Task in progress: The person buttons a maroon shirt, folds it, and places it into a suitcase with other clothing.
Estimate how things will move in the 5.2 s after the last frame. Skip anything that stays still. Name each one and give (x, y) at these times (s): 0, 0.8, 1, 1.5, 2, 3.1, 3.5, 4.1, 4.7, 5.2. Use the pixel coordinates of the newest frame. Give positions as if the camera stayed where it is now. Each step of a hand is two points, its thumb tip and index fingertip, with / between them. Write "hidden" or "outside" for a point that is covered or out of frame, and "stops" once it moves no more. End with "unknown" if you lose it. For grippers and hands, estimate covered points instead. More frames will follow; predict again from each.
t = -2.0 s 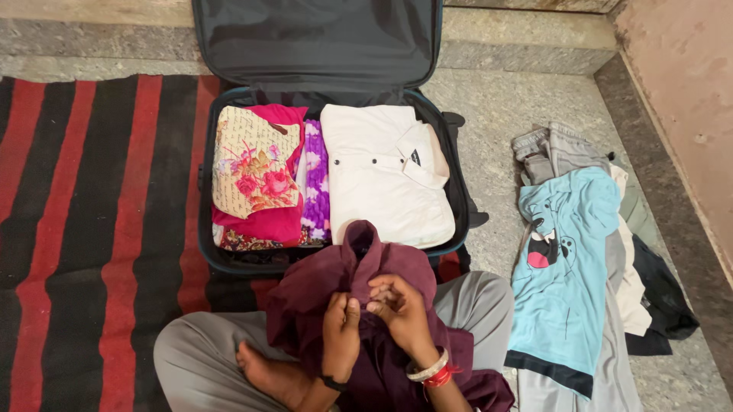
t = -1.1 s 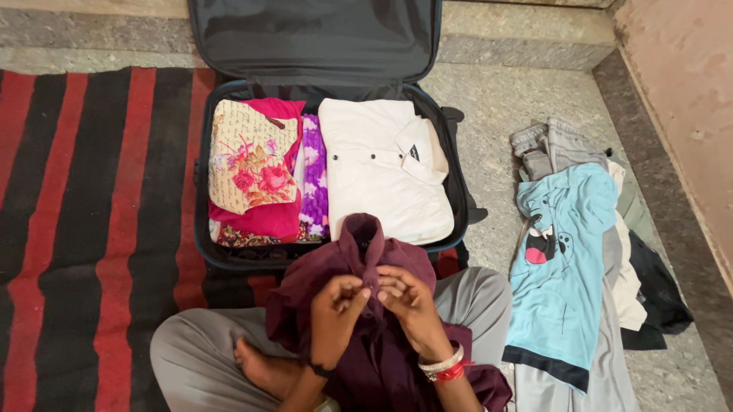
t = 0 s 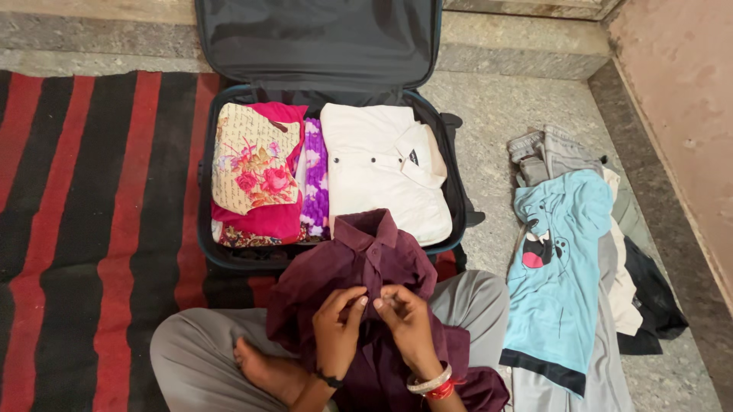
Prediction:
left hand: (364, 299)/(362, 291) (361, 309)/(361, 301) (363, 308)/(362, 300) (364, 308)/(364, 306) (371, 315)/(367, 305) (362, 309)/(360, 309) (361, 269)/(364, 270) (360, 316)/(361, 307) (359, 338)/(357, 328) (367, 355)/(363, 345)
right hand: (376, 302)/(378, 298) (371, 311)/(369, 304) (371, 313)/(369, 304) (373, 311)/(370, 305) (370, 317)/(368, 311) (374, 313)/(374, 316) (368, 321)/(379, 298) (386, 310)/(384, 302) (381, 338)/(384, 319) (379, 358)/(381, 329)

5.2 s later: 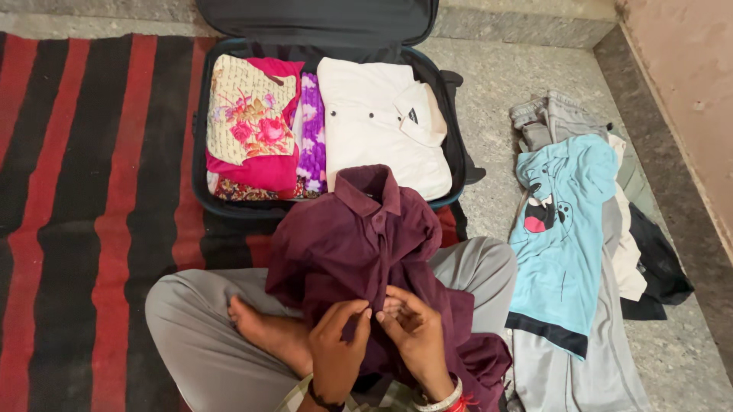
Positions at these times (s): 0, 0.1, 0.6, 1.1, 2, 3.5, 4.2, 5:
maroon button-up shirt: (372, 279) (373, 279) (373, 279) (373, 280) (373, 275) (368, 262) (375, 271) (376, 273)
left hand: (366, 312)/(363, 302) (365, 311)/(362, 302) (369, 315)/(369, 307) (372, 317)/(375, 312) (365, 296)/(364, 295) (336, 305)/(330, 304) (358, 396)/(344, 391) (336, 343)/(333, 328)
right hand: (379, 317)/(382, 289) (378, 318)/(380, 290) (383, 313)/(380, 294) (377, 318)/(383, 297) (383, 310)/(393, 289) (428, 240)/(422, 232) (391, 303)/(389, 299) (396, 314)/(396, 316)

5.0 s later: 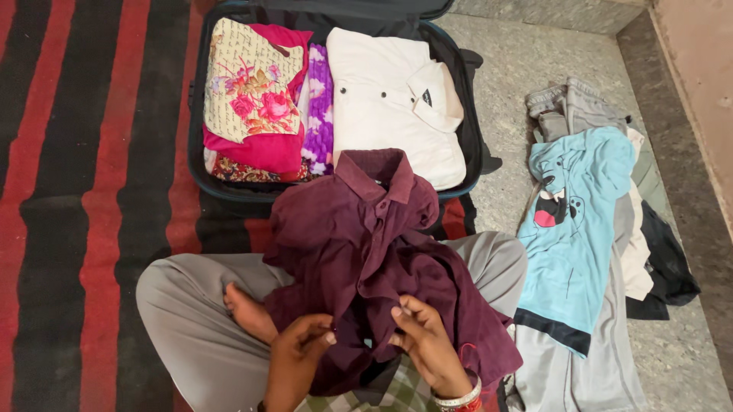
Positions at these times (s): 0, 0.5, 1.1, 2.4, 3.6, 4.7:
left hand: (333, 336)/(330, 320) (350, 321)/(347, 307) (345, 312)/(345, 299) (369, 345)/(367, 335) (374, 344)/(370, 335) (345, 284)/(339, 280)
right hand: (396, 309)/(395, 312) (374, 327)/(370, 313) (382, 307)/(388, 290) (383, 348)/(379, 334) (374, 343)/(386, 331) (378, 328)/(382, 312)

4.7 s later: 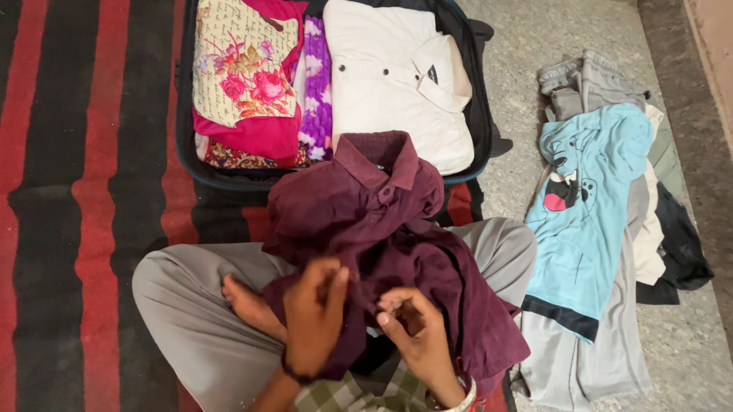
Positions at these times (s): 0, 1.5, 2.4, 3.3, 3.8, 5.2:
left hand: (344, 270)/(339, 266) (344, 312)/(345, 306) (350, 316)/(346, 310) (349, 316)/(349, 310) (357, 319)/(357, 313) (360, 283)/(355, 281)
right hand: (378, 315)/(383, 298) (358, 317)/(362, 309) (363, 323)/(365, 314) (364, 319)/(356, 313) (359, 318)/(368, 309) (362, 316)/(374, 291)

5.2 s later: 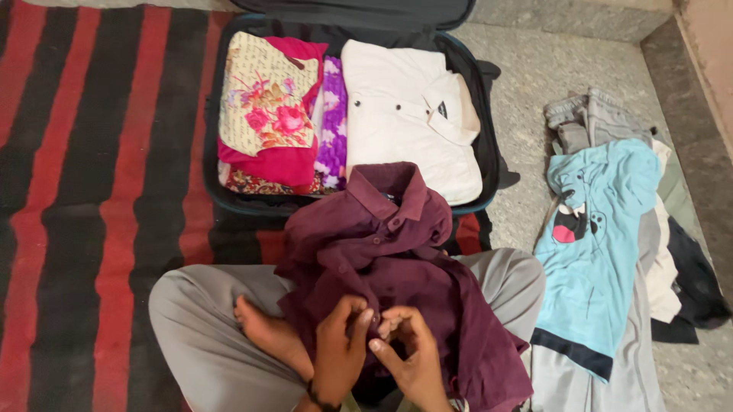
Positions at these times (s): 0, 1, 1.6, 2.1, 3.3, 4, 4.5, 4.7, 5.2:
left hand: (370, 309)/(366, 307) (375, 334)/(371, 318) (383, 330)/(373, 321) (315, 321)/(308, 322) (362, 343)/(364, 333) (364, 341)/(365, 332) (372, 342)/(369, 334) (368, 338)/(365, 333) (366, 318)/(362, 316)
right hand: (372, 343)/(383, 317) (394, 318)/(396, 298) (401, 317)/(399, 305) (391, 341)/(392, 331) (376, 351)/(373, 330) (379, 342)/(375, 334) (373, 343)/(383, 337) (376, 342)/(388, 337) (384, 335)/(396, 316)

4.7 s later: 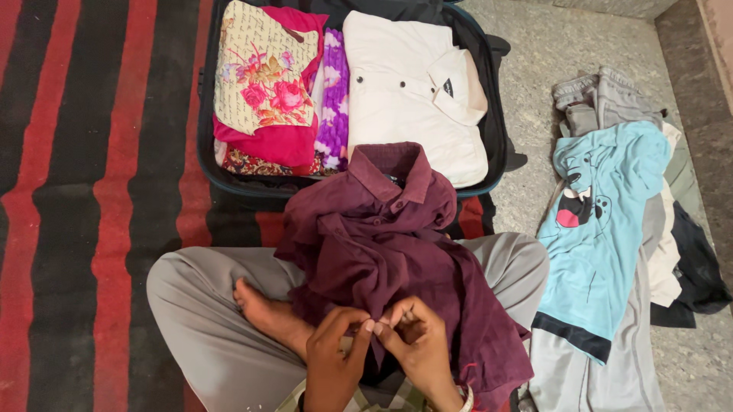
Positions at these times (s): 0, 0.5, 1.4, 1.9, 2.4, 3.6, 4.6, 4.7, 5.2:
left hand: (369, 323)/(366, 318) (367, 303)/(363, 300) (368, 303)/(369, 275) (372, 309)/(372, 295) (370, 308)/(370, 301) (367, 310)/(365, 303) (376, 315)/(371, 313) (375, 314)/(369, 313) (313, 298)/(305, 287)
right hand: (377, 326)/(389, 321) (385, 319)/(398, 300) (385, 315)/(393, 273) (380, 310)/(387, 285) (384, 309)/(387, 289) (385, 327)/(381, 300) (386, 322)/(405, 313) (386, 323)/(409, 315) (478, 283)/(479, 281)

